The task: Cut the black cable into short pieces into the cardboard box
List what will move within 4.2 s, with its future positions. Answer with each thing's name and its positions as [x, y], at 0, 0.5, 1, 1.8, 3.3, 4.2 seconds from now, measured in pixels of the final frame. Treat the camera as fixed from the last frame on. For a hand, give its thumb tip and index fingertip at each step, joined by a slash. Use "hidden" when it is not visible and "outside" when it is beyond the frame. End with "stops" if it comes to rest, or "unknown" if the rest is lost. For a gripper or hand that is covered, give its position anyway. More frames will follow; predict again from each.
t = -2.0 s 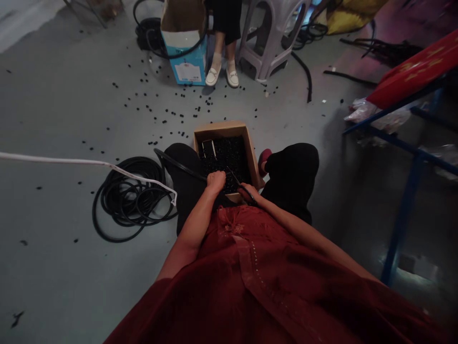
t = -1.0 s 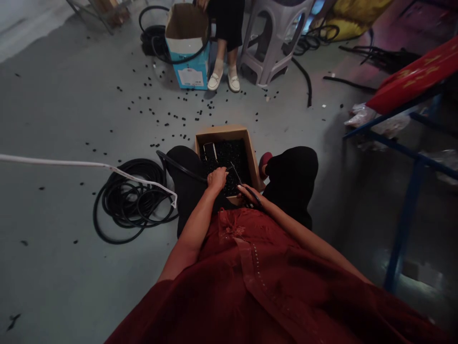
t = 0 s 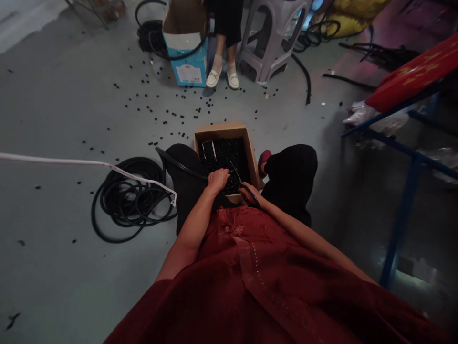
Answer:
black-handled scissors: [242, 183] [241, 185] [241, 184] [240, 183] [246, 175] [249, 170]
left hand: [229, 175]/[228, 175] [227, 176]/[225, 177] [225, 172]/[225, 171] [228, 175]/[229, 173] [229, 174]/[231, 171] [238, 178]/[237, 188]
right hand: [240, 189]/[240, 190] [239, 191]/[239, 191] [236, 185]/[237, 188] [233, 187]/[238, 190] [237, 177]/[240, 178] [239, 173]/[240, 170]

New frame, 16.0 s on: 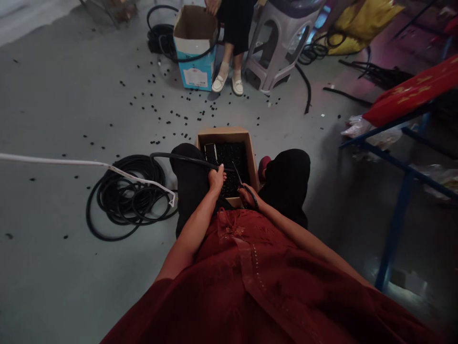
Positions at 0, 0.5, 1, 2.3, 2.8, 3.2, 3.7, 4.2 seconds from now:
left hand: [222, 165]/[224, 171] [221, 164]/[223, 171] [219, 161]/[222, 166] [225, 164]/[226, 168] [221, 163]/[222, 166] [221, 165]/[222, 167] [219, 164]/[221, 166] [218, 164]/[219, 164]

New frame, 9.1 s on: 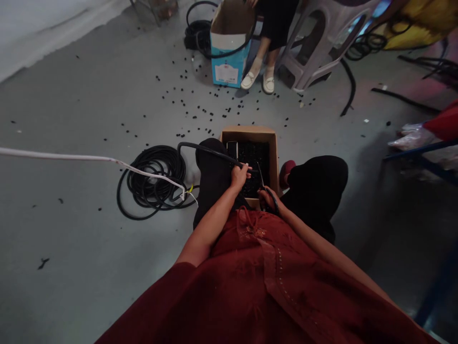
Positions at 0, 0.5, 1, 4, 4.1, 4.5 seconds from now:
long coiled black cable: [163, 182] [163, 181] [169, 178] [175, 116] [177, 121] [183, 120]
black-handled scissors: [263, 186] [266, 184] [268, 183] hidden [270, 99] [278, 96]
left hand: [247, 164]/[248, 167] [246, 164]/[247, 167] [245, 160]/[246, 162] [252, 89]/[250, 99] [257, 94]/[257, 102] [265, 107]/[266, 100]

